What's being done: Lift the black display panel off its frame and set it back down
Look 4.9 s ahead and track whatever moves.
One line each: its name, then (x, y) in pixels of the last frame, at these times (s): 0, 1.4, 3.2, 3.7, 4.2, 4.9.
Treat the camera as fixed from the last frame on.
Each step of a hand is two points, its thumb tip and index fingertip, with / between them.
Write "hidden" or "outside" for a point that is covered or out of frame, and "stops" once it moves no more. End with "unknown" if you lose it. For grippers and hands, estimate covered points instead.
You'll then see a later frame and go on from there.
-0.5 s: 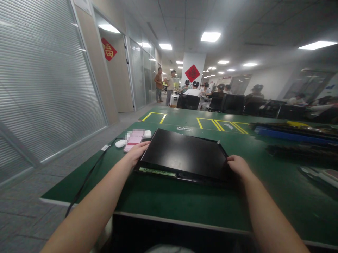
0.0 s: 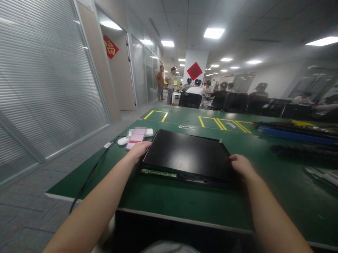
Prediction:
black display panel: (187, 152) (188, 153) (201, 143) (224, 136) (248, 145) (247, 148)
left hand: (155, 145)/(155, 145) (159, 153)/(157, 150) (157, 140)/(157, 135) (158, 145)/(158, 140) (159, 155)/(160, 149) (160, 157)/(161, 151)
right hand: (234, 165)/(227, 160) (234, 165)/(227, 160) (242, 148)/(235, 152) (257, 149)/(258, 147) (269, 153)/(275, 154) (263, 156)/(269, 155)

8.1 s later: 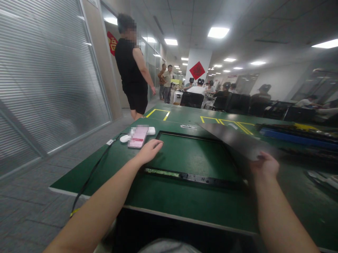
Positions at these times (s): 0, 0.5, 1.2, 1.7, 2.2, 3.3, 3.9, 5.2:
black display panel: hidden hidden (190, 142) (182, 144) (185, 146) (189, 150) stops
left hand: (162, 144)/(164, 144) (152, 133)/(159, 137) (148, 132)/(150, 129) (145, 133)/(148, 129) (149, 137)/(153, 131) (159, 145)/(159, 141) (160, 147)/(161, 144) (158, 147)/(157, 140)

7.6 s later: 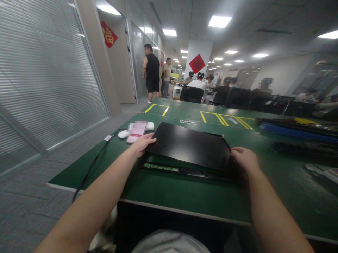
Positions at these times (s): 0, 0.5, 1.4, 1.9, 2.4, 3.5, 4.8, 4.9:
left hand: (158, 141)/(159, 134) (157, 141)/(159, 133) (158, 142)/(158, 136) (159, 142)/(158, 136) (158, 142)/(158, 136) (159, 142)/(159, 136) (157, 146)/(156, 144) (157, 147)/(156, 144)

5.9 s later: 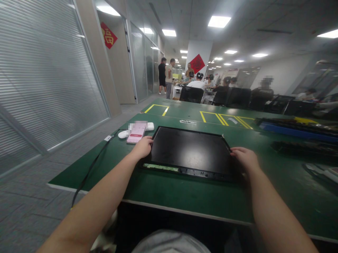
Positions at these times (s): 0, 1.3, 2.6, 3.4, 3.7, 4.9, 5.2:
left hand: (150, 144)/(156, 144) (150, 145)/(155, 144) (153, 143)/(154, 145) (165, 164)/(169, 153) (166, 165)/(171, 154) (158, 147)/(158, 140) (154, 145)/(157, 141)
right hand: (234, 152)/(231, 150) (234, 153)/(231, 151) (234, 153)/(231, 151) (228, 152)/(224, 149) (221, 154)/(217, 149) (232, 152)/(231, 150) (231, 155)/(231, 152)

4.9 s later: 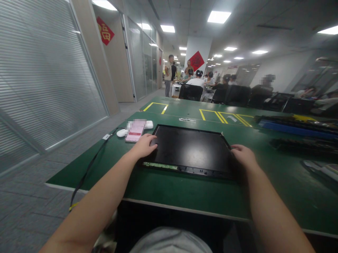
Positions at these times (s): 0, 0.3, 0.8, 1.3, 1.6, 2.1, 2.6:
left hand: (157, 145)/(157, 139) (153, 144)/(156, 140) (148, 143)/(156, 136) (151, 141)/(155, 133) (153, 138)/(154, 132) (158, 142)/(157, 135) (157, 141)/(157, 134)

